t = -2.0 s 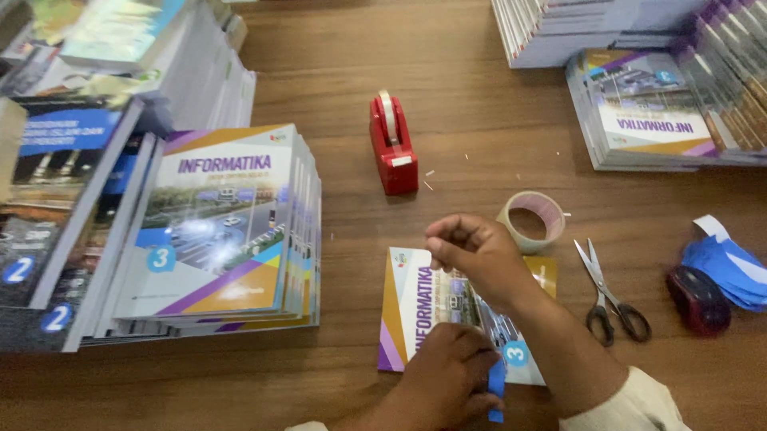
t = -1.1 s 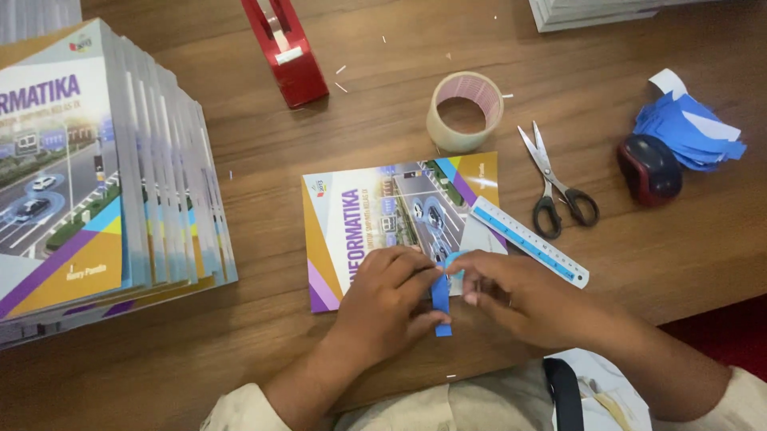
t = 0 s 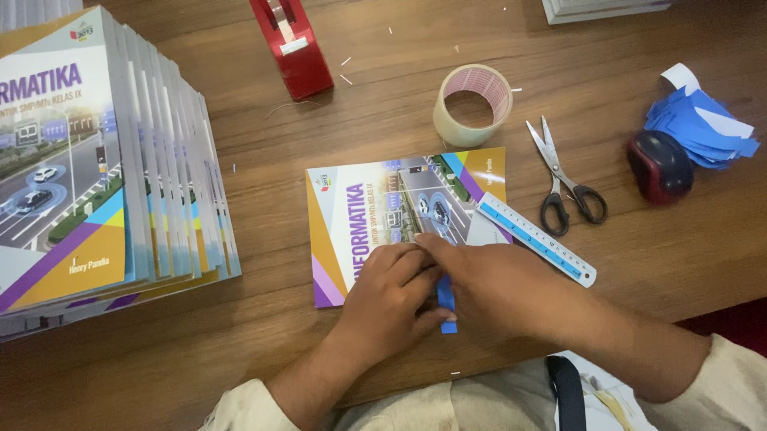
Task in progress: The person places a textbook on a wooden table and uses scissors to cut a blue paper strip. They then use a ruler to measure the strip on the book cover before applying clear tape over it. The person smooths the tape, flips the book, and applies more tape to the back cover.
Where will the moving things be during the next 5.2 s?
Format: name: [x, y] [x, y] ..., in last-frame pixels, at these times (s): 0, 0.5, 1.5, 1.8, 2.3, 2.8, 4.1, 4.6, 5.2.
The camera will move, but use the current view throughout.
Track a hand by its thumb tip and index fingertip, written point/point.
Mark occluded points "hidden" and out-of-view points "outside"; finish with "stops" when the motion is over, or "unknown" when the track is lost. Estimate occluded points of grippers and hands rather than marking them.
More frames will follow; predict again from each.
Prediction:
wide clear tape roll: [472, 107] [472, 107] [476, 102] [475, 81] [476, 93] [472, 98] [470, 103] [467, 127] [468, 128]
left hand: [460, 310]/[443, 270] [461, 311]/[445, 270] [443, 291]/[433, 252] [420, 257]/[415, 255] [483, 145]/[444, 80] [422, 85]/[420, 105] [453, 117]/[452, 115] [437, 116]/[430, 99] [435, 120]/[439, 115]
right hand: [449, 308]/[421, 240] [458, 287]/[427, 227] [498, 152]/[484, 119] [481, 126]/[484, 106] [480, 139]/[494, 128] [482, 147]/[485, 137] [471, 157]/[471, 148] [482, 163]/[466, 147] [476, 170]/[467, 154]

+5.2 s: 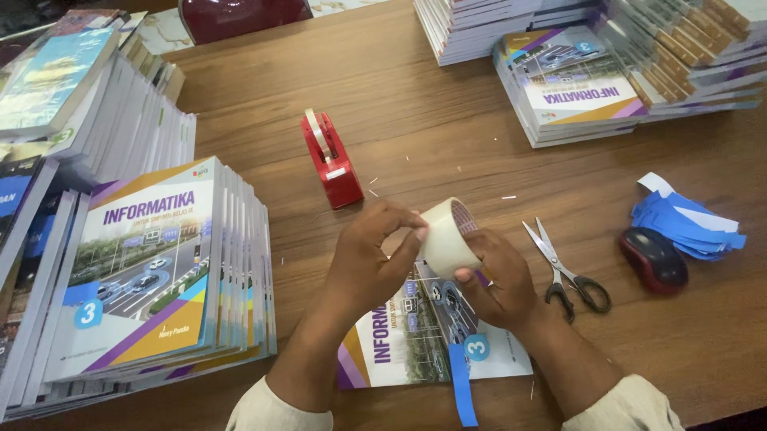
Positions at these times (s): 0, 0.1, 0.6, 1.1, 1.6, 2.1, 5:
wide clear tape roll: [451, 237] [449, 238] [443, 249] [436, 249] [453, 257] hidden hidden
left hand: [423, 233]/[426, 229] [418, 230]/[424, 228] [412, 230]/[410, 231] [401, 222]/[396, 230] [428, 258]/[427, 264] [475, 359]/[472, 363] [451, 351]/[455, 331]
right hand: [457, 268]/[454, 256] [452, 272]/[450, 259] [444, 284]/[450, 268] [444, 277]/[440, 273] [451, 289]/[448, 283] unknown

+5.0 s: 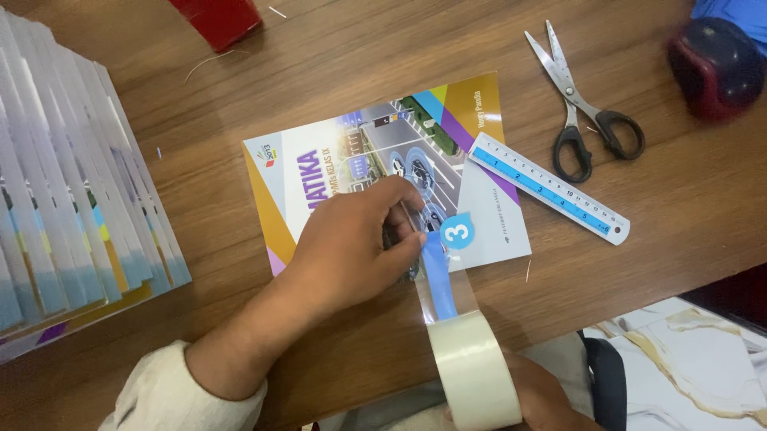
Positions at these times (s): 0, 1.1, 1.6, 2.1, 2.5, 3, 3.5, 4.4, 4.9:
Informatika textbook: [386, 194] [386, 194] [386, 194] [386, 194] [386, 194] [410, 186] [440, 314] [393, 237] [386, 221]
blue paper strip: [437, 275] [437, 275] [437, 275] [437, 275] [437, 275] [437, 275] [451, 299] [391, 138] [391, 138]
wide clear tape roll: hidden hidden hidden [473, 369] [472, 363] [469, 360] [490, 382] [428, 209] hidden
left hand: [410, 238]/[416, 210] [413, 354]/[446, 234] [418, 297]/[447, 236] [414, 290]/[457, 266] [408, 294]/[419, 200] [410, 280]/[396, 255] [366, 321]/[330, 319] [390, 239]/[357, 155] [390, 240]/[359, 159]

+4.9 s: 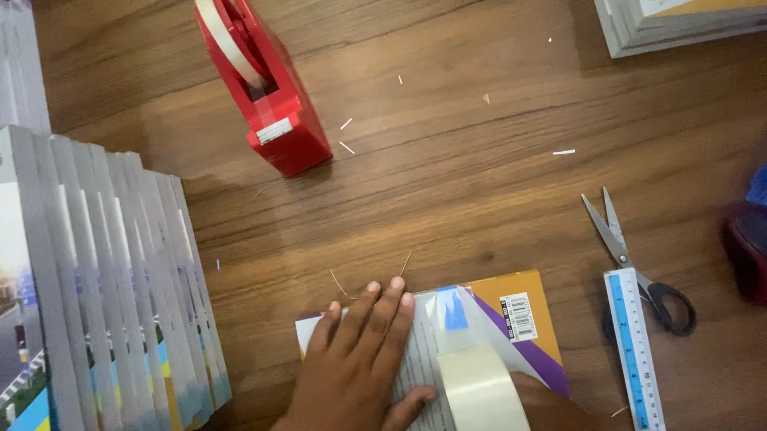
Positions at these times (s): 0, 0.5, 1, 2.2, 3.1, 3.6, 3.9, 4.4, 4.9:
Informatika textbook: [431, 365] [434, 363] [434, 373] [442, 331] [457, 326] [453, 312] stops
blue paper strip: [452, 309] [452, 309] [452, 309] [360, 367] [413, 393] stops
wide clear tape roll: hidden hidden hidden [397, 292] [420, 356] [409, 371] [416, 359] [424, 365] [428, 349]
blue and white ruler: [635, 353] [635, 353] [635, 353] [635, 353] [635, 353] [635, 353] [635, 353] [635, 353] [654, 332]
left hand: [436, 391]/[410, 301] [443, 410]/[468, 286] [442, 417]/[471, 318] outside/[383, 388] outside/[383, 348] outside/[368, 318] outside/[374, 316] [423, 417]/[420, 314] [429, 387]/[427, 304]

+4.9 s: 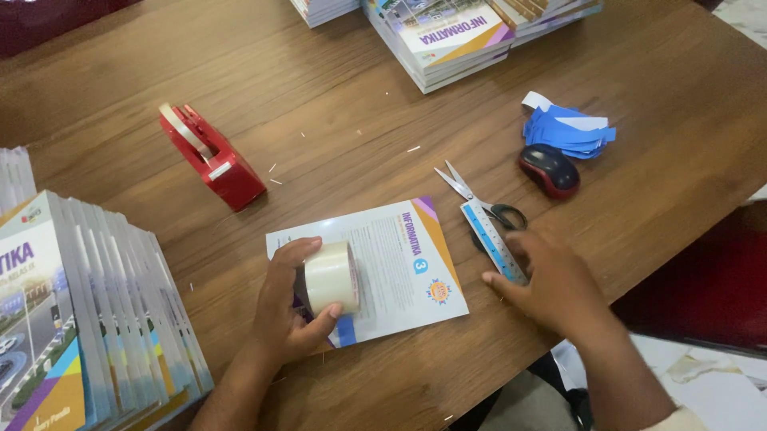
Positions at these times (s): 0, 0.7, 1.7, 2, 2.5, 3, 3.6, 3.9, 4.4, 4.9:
wide clear tape roll: [330, 279] [326, 280] [323, 278] [322, 278] [323, 278] [323, 277] [326, 276] [327, 276] [322, 273] [294, 251]
black-handled scissors: [479, 205] [476, 209] [414, 299] [395, 304] [392, 307] [392, 305] [395, 303] [393, 303] [395, 304] [434, 250]
blue and white ruler: [496, 248] [489, 279] stops
left hand: [336, 304]/[318, 245] [334, 304]/[310, 247] [317, 295]/[303, 245] [313, 292]/[301, 243] [312, 293]/[302, 244] [312, 293]/[300, 244] [317, 293]/[302, 244] [317, 294]/[303, 244] [307, 285]/[298, 239] [261, 265]/[268, 228]
right hand: [487, 274]/[508, 242] [493, 241]/[508, 221] [449, 326]/[443, 280] [427, 332]/[425, 286] [423, 332]/[427, 289] [427, 326]/[433, 289] [428, 322]/[437, 287] [425, 323]/[439, 289] [428, 322]/[443, 293] [456, 263]/[447, 238]

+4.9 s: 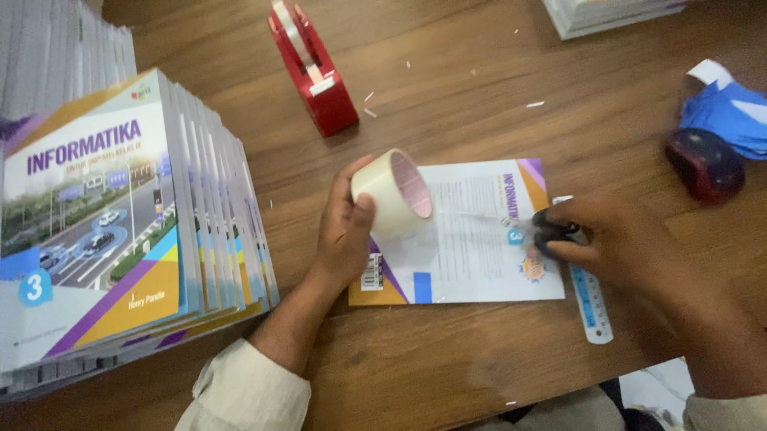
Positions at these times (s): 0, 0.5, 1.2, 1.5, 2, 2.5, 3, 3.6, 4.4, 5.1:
Informatika textbook: [455, 233] [455, 233] [455, 233] [464, 238] [458, 239] [456, 241] [451, 234] [451, 234] [459, 232] [374, 152]
blue paper strip: [422, 287] [422, 287] [422, 287] [422, 287] [422, 287] [422, 287] [422, 287] [422, 287] [443, 287] [324, 202]
wide clear tape roll: [392, 193] [530, 149] [582, 105] stops
black-handled scissors: [527, 227] [588, 119] [597, 144] [615, 141] [600, 143] stops
left hand: [368, 198]/[372, 163] [561, 186]/[535, 95] [567, 120]/[552, 83] [421, 226]/[420, 193] [404, 238]/[393, 203] [404, 237]/[393, 205] [415, 263]/[399, 200] [404, 253]/[399, 199] [443, 297]/[440, 265] [288, 199]/[311, 199]
right hand: [550, 247]/[546, 218] [592, 158]/[614, 125] [605, 159]/[626, 128] [628, 162]/[641, 146] [422, 389]/[442, 319] [410, 359]/[430, 269] [414, 367]/[428, 268] [431, 364]/[437, 292] [503, 333]/[531, 286] [413, 181]/[421, 172]

